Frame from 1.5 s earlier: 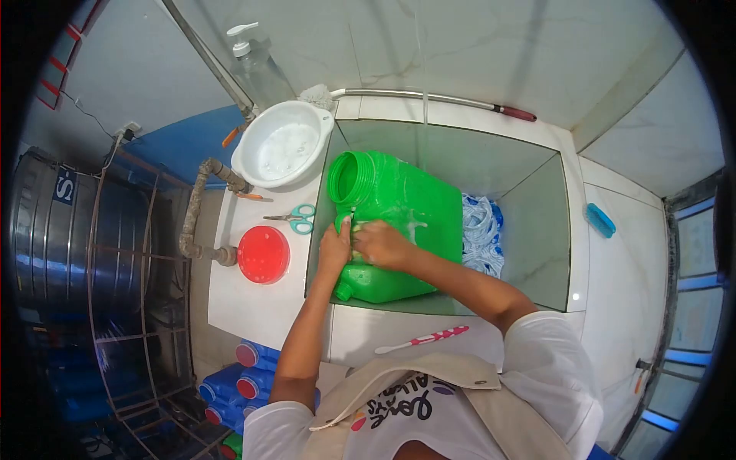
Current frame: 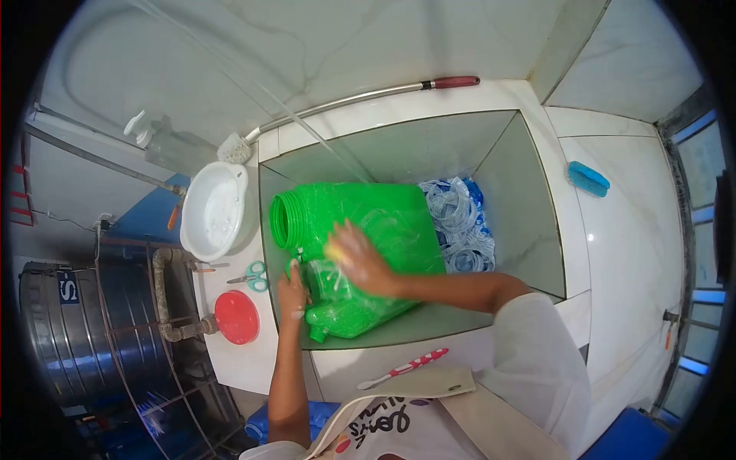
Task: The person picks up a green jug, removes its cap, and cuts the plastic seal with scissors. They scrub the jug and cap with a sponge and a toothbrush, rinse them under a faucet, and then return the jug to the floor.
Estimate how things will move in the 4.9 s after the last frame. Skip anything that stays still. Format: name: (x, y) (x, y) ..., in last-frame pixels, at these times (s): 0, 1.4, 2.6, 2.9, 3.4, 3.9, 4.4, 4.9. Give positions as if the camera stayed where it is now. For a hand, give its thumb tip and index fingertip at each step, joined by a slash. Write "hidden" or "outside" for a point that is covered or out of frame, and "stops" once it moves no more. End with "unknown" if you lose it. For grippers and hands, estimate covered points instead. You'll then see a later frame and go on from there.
green plastic jug: (362, 255) (357, 257) (406, 253) (423, 233) (402, 238) (409, 246) (401, 249) (386, 262)
yellow sponge: (335, 250) (371, 216) (413, 180) (437, 184) (467, 190) (437, 148) (478, 196) (374, 210)
left hand: (295, 261)/(302, 275) (294, 262)/(302, 275) (391, 273)/(369, 263) (419, 209)/(396, 183) (377, 224)/(368, 194) (392, 201)/(383, 183) (387, 227)/(379, 207) (346, 284)/(340, 266)
right hand: (351, 255)/(346, 231) (390, 230)/(393, 215) (433, 174)/(423, 171) (458, 207)/(449, 216) (461, 190)/(459, 189) (439, 168)/(446, 152) (468, 211)/(472, 200) (401, 204)/(394, 196)

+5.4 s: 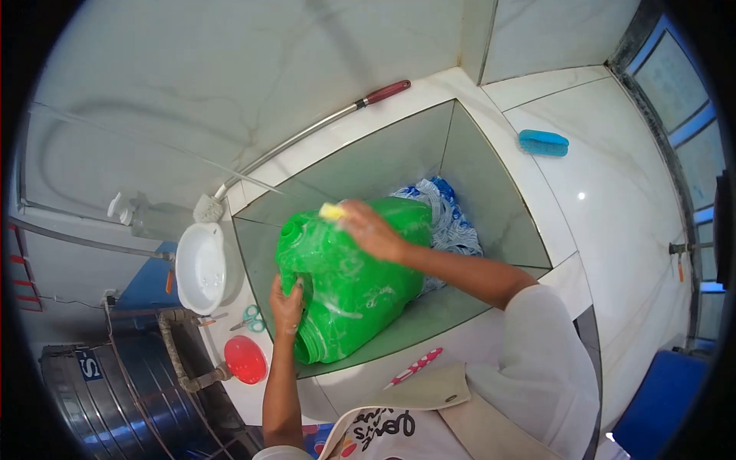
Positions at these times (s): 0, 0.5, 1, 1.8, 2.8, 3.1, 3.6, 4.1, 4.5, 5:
green plastic jug: (351, 276) (340, 282) (340, 283) (340, 277) (352, 255) (352, 260) (357, 272) (365, 277) (355, 324) (340, 379)
yellow sponge: (332, 213) (324, 221) (353, 215) (351, 251) (336, 151) (324, 147) (310, 176) (323, 206) hidden hidden
left hand: (303, 281)/(299, 274) (279, 279)/(281, 282) (278, 278)/(282, 282) (273, 258)/(271, 260) (321, 255)/(312, 255) (329, 268)/(318, 260) (324, 291)/(316, 273) (341, 283)/(318, 251) (360, 336)/(346, 318) (370, 422)/(366, 421)
right hand: (363, 218)/(359, 207) (337, 239)/(336, 226) (358, 235)/(357, 227) (354, 273)/(357, 252) (338, 181)/(338, 162) (328, 160)/(332, 143) (314, 181)/(317, 179) (338, 207)/(336, 192) (416, 281)/(414, 268) (378, 314)/(378, 302)

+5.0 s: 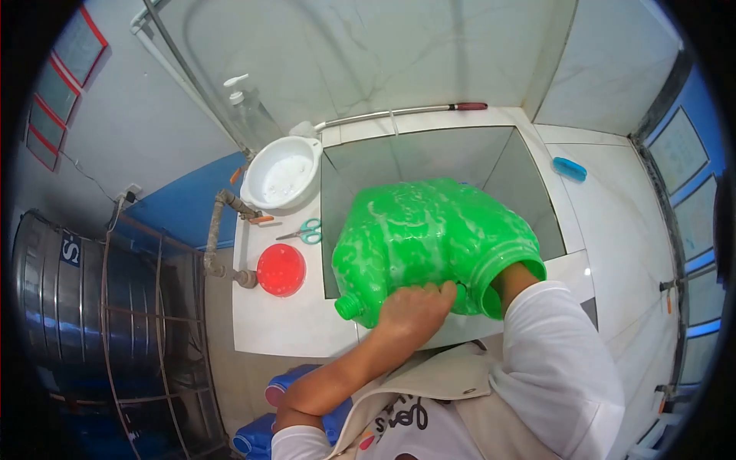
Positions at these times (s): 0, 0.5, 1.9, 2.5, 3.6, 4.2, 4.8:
green plastic jug: (431, 242) (430, 239) (424, 243) (431, 250) (445, 249) (446, 247) (434, 243)
yellow sponge: hidden hidden hidden hidden hidden (495, 253) (498, 214)
left hand: (437, 303)/(437, 296) (434, 308)/(435, 307) (433, 298)/(429, 302) (430, 296)/(430, 299) (442, 283)/(438, 278) (442, 284)/(438, 275) (439, 281)/(435, 272)
right hand: (443, 237)/(443, 230) (437, 227)/(436, 222) (427, 258)/(426, 258) (442, 283)/(439, 284) (499, 234)/(494, 220) (504, 263)/(504, 249) (506, 223)/(501, 216)

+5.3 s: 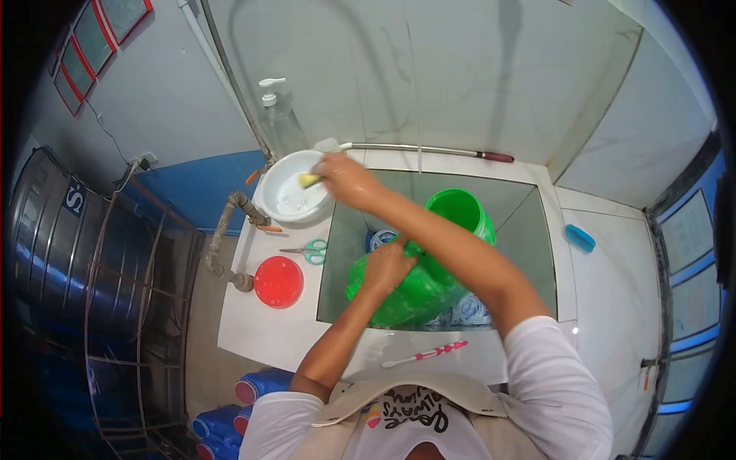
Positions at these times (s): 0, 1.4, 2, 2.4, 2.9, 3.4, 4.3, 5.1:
green plastic jug: (423, 270) (441, 226) (428, 232) (413, 241) (434, 236) (448, 239) (448, 235) (427, 234)
pink and white toothbrush: (425, 354) (425, 354) (425, 354) (425, 354) (422, 354) (468, 236) (467, 231) (419, 345)
left hand: (416, 257)/(409, 239) (439, 193)/(433, 180) (429, 203)/(418, 214) (401, 224)/(397, 232) (436, 225)/(419, 221) (454, 230)/(439, 223) (456, 227)/(439, 223) (416, 214)/(408, 212)
right hand: (331, 183)/(323, 177) (412, 146)/(407, 151) (414, 149)/(411, 157) (415, 154)/(412, 160) (441, 355)/(428, 336) (482, 264)/(478, 239) (479, 261)/(476, 233) (424, 339)/(415, 331)

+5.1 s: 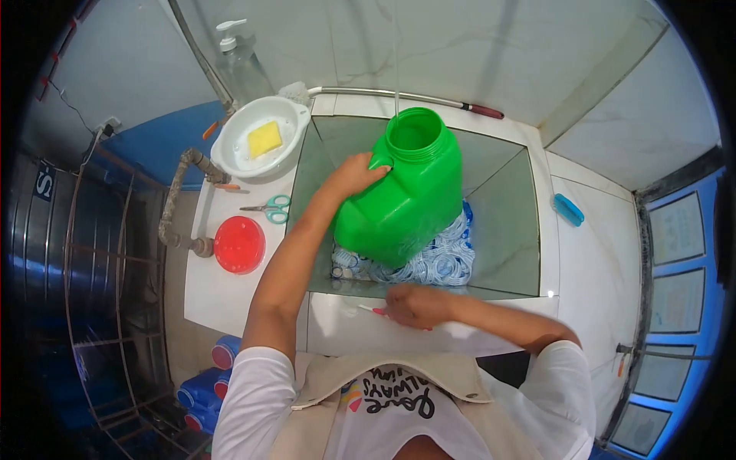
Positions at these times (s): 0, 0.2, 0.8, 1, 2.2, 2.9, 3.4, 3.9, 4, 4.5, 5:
green plastic jug: (403, 191) (400, 193) (410, 185) (420, 188) (336, 100) (340, 129) (466, 130) (470, 147) (452, 164) (433, 195) (382, 217)
left hand: (390, 168)/(381, 165) (395, 165)/(385, 156) (407, 145)/(397, 127) (430, 150)/(424, 130) (296, 206)/(312, 209) (158, 237)/(187, 210) (520, 31)/(495, 11) (379, 72)/(365, 59) (345, 118)/(333, 108) (430, 233)/(428, 196) (405, 228)/(390, 226)
right hand: (396, 312)/(386, 302) (388, 169)/(386, 169) (390, 90)/(382, 94) (391, 84)/(383, 87) outside (442, 60)/(446, 64) (470, 168)/(466, 162) (542, 183)/(538, 175) (541, 186)/(541, 180) (425, 165)/(414, 131) (297, 143)/(289, 133)

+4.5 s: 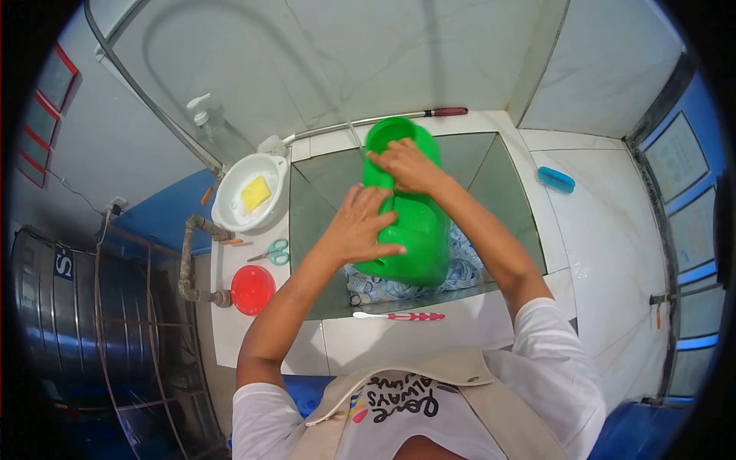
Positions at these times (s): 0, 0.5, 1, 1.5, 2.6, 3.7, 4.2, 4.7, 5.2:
green plastic jug: (403, 207) (365, 239) (367, 245) (414, 234) (402, 233) (405, 226) (394, 225) (393, 222) (378, 225)
yellow sponge: (251, 194) (251, 194) (253, 186) (464, 181) (451, 159) (486, 163) (425, 159) (374, 199) (251, 190)
left hand: (405, 242)/(394, 210) (388, 243)/(374, 245) (393, 232)/(375, 242) (335, 230)/(343, 249) (298, 260)/(317, 258) (300, 256)/(320, 254) (299, 247)/(317, 248) (298, 247)/(315, 248) (306, 227)/(325, 240)
right hand: (393, 182)/(373, 155) (279, 192)/(271, 184) (266, 188)/(258, 176) (473, 180)/(470, 177) (455, 171)/(452, 167) (478, 169)/(477, 171) (431, 169)/(431, 165) (391, 197)/(394, 189) (256, 185)/(260, 185)

